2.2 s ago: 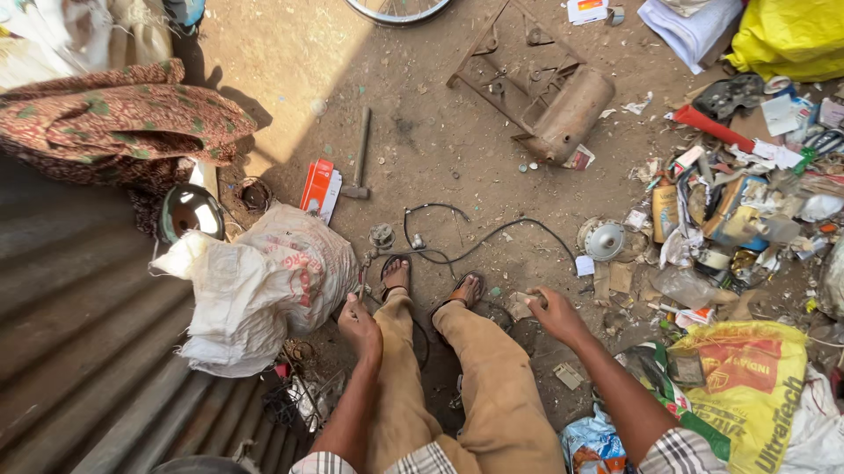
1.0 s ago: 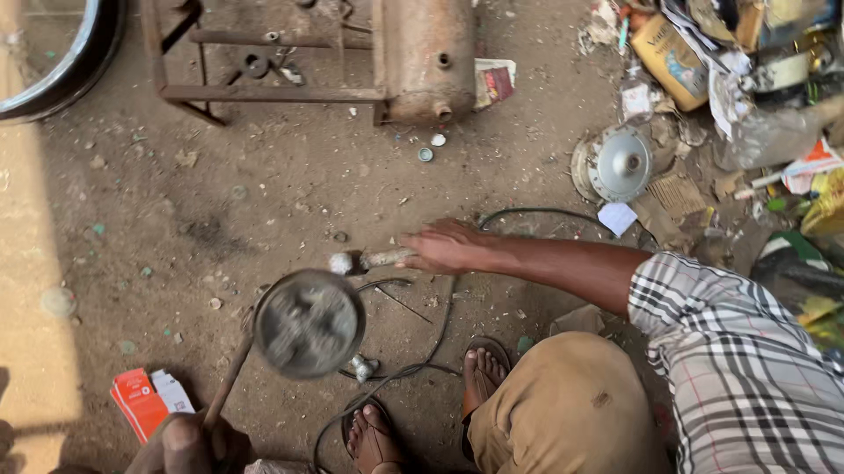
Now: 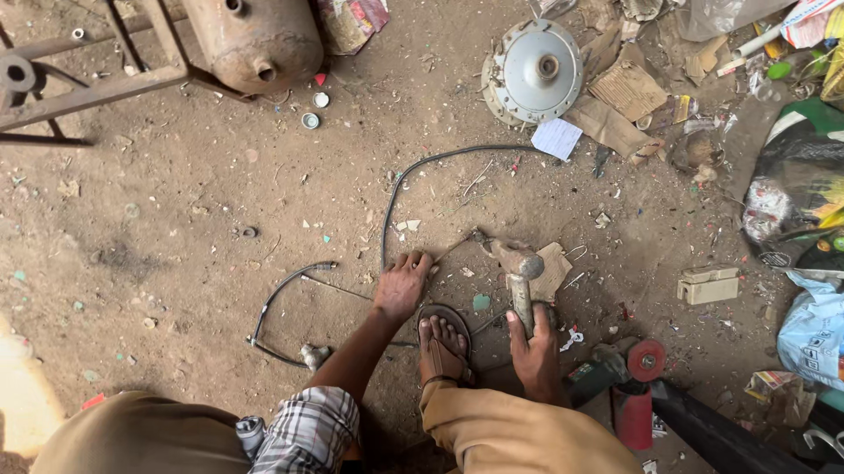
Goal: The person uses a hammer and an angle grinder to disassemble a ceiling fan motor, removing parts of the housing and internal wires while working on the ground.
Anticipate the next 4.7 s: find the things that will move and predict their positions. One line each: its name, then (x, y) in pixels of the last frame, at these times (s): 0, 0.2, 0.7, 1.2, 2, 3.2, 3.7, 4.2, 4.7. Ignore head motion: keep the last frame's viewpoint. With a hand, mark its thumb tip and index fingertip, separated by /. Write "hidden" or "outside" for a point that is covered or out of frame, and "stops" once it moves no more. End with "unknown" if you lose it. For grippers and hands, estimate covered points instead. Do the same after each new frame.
hammer: (522, 296) (499, 279) (490, 271) (466, 258) (524, 264) (599, 304) (559, 262) (519, 244) (503, 270)
metal burner with thin rusty pipe: (483, 240) (469, 233) (465, 231) (448, 230) (469, 233) (461, 229) (461, 230) (469, 237) (468, 251)
left hand: (419, 274)/(424, 262) (419, 275)/(420, 265) (411, 268)/(416, 248) (408, 268)/(411, 247) (411, 277)/(412, 257) (409, 274)/(406, 251) (410, 278)/(406, 255) (409, 283)/(411, 264) (419, 285)/(414, 263)
right hand: (509, 315)/(519, 313) (496, 300)/(508, 296) (485, 284)/(494, 287) (472, 283)/(482, 284) (519, 294)/(518, 288) (523, 288)/(526, 279) (521, 287)/(521, 279) (507, 277)/(506, 277) (499, 292)/(501, 295)

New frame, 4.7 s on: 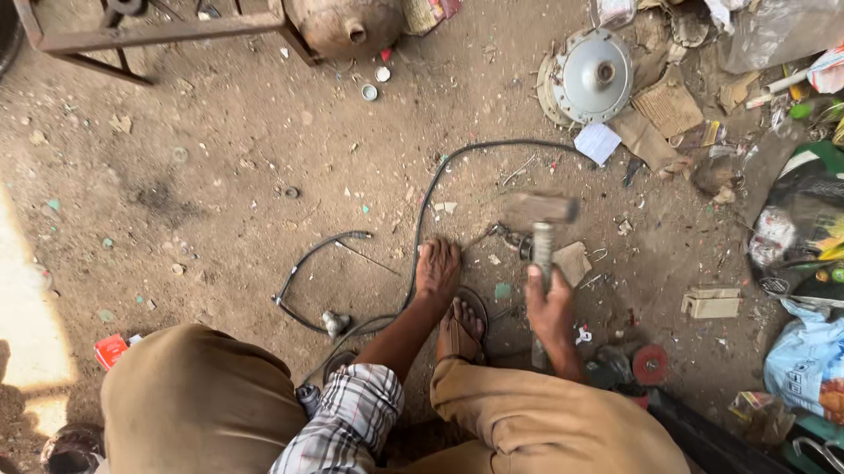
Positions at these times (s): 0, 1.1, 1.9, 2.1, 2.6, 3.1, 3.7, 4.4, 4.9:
hammer: (542, 250) (516, 305) (509, 322) stops
metal burner with thin rusty pipe: (501, 232) (505, 238) (546, 249) (539, 274) (518, 315) (529, 311) (540, 327) (551, 319) (549, 340)
left hand: (448, 260)/(445, 238) (452, 263)/(451, 246) (471, 255)/(465, 245) (455, 280)/(444, 279) (432, 364)/(424, 346) (429, 301)/(420, 349) (438, 312)/(411, 354) (471, 358)/(458, 309) (476, 373)/(449, 378)
right hand: (533, 272)/(532, 277) (507, 322)/(519, 320) (562, 277)/(558, 238) (534, 311)/(525, 276) (532, 360)/(517, 326) (528, 360)/(526, 319) (535, 353)/(538, 319) (543, 357)/(553, 312) (557, 380)/(548, 335)

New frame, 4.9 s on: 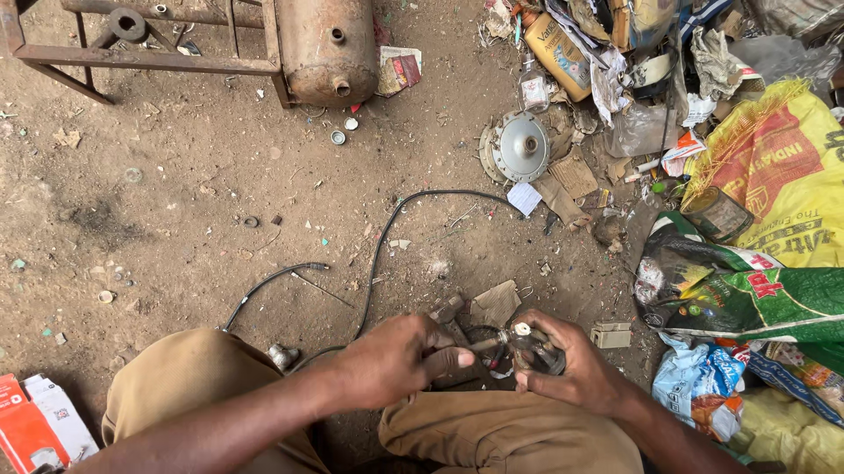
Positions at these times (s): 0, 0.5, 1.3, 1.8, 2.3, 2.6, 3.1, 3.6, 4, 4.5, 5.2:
metal burner with thin rusty pipe: (518, 338) (526, 351) (540, 357) (541, 357) (541, 353) (542, 352) (540, 350) (531, 345) (529, 344) (525, 330) (520, 298)
left hand: (468, 363)/(437, 376) (476, 367)/(456, 382) (442, 379)/(438, 366) (447, 383)/(443, 372) (462, 383)/(443, 373) (461, 384)/(447, 373) (474, 385)/(449, 375) (478, 384)/(451, 375) (478, 382)/(448, 377) (477, 360)/(452, 363) (460, 310)/(430, 349)
right hand: (521, 379)/(510, 342) (526, 376)/(520, 336) (519, 313)/(542, 307) (520, 308)/(542, 304) (517, 309)/(534, 299) (516, 308)/(534, 297) (512, 310)/(529, 294) (502, 321)/(510, 295) (499, 322)/(507, 294) (507, 334)/(514, 297) (547, 352)/(565, 287)

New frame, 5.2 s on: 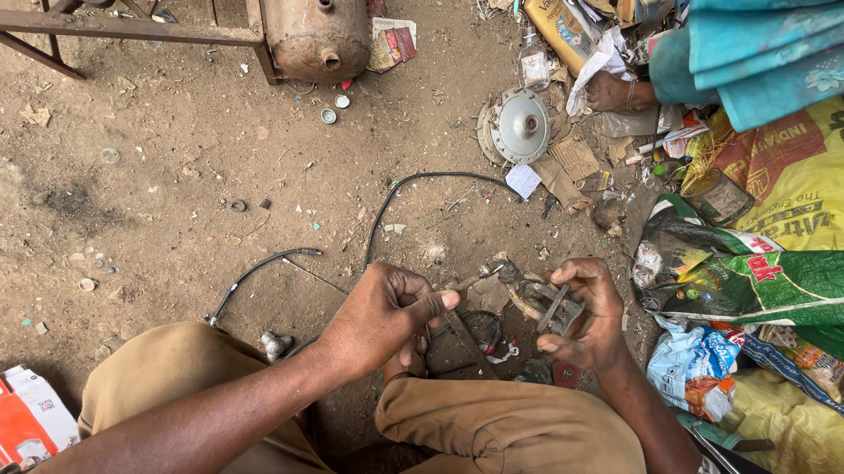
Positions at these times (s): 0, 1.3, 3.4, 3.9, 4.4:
metal burner with thin rusty pipe: (517, 284) (501, 245) (557, 256) stops
left hand: (455, 298)/(423, 336) (442, 324)/(424, 324) unknown
right hand: (544, 340)/(563, 273) (513, 268)/(512, 243) unknown

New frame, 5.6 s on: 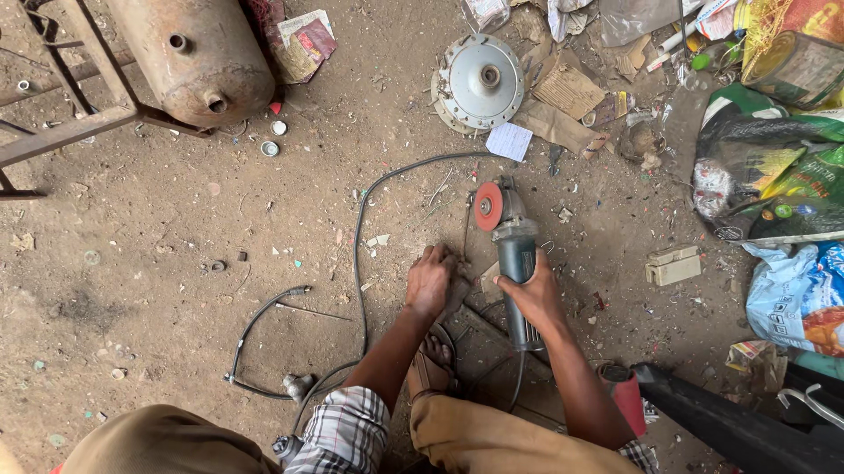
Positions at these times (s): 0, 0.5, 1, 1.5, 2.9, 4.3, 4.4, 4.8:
metal burner with thin rusty pipe: (471, 201) (466, 202) (461, 204) (460, 204) (444, 208) (457, 206) (462, 206) (453, 209)

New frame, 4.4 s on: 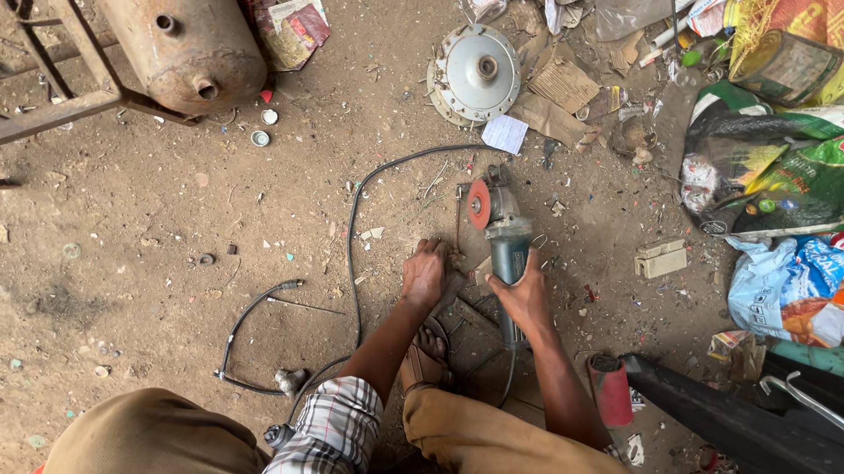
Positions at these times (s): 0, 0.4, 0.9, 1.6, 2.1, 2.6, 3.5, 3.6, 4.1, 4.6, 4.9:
metal burner with thin rusty pipe: (463, 191) (460, 193) (460, 197) (463, 198) (466, 196) (471, 193) (488, 208) stops
angle grinder with red disc: (508, 248) (501, 242) (501, 240) (499, 239) (513, 248) (568, 294) (540, 284) (542, 283) (540, 288) (533, 284) (531, 284)
left hand: (445, 267)/(444, 249) (449, 275)/(443, 252) (435, 274)/(444, 253) (446, 279)/(443, 254) (447, 277)/(450, 242) (458, 255)/(471, 249) (466, 268)/(473, 263) (463, 268)/(470, 264) (459, 282)/(469, 272) (462, 286)/(470, 273) (465, 284)/(471, 274)
right hand: (489, 278)/(519, 251) (483, 273)/(512, 246) (484, 272)/(513, 243) (482, 271)/(513, 244) (490, 276)/(522, 251) (539, 314)/(564, 298) (520, 307)/(539, 292) (521, 308)/(540, 292) (520, 310)/(539, 294) (513, 307)/(533, 291) (512, 307)/(530, 291)

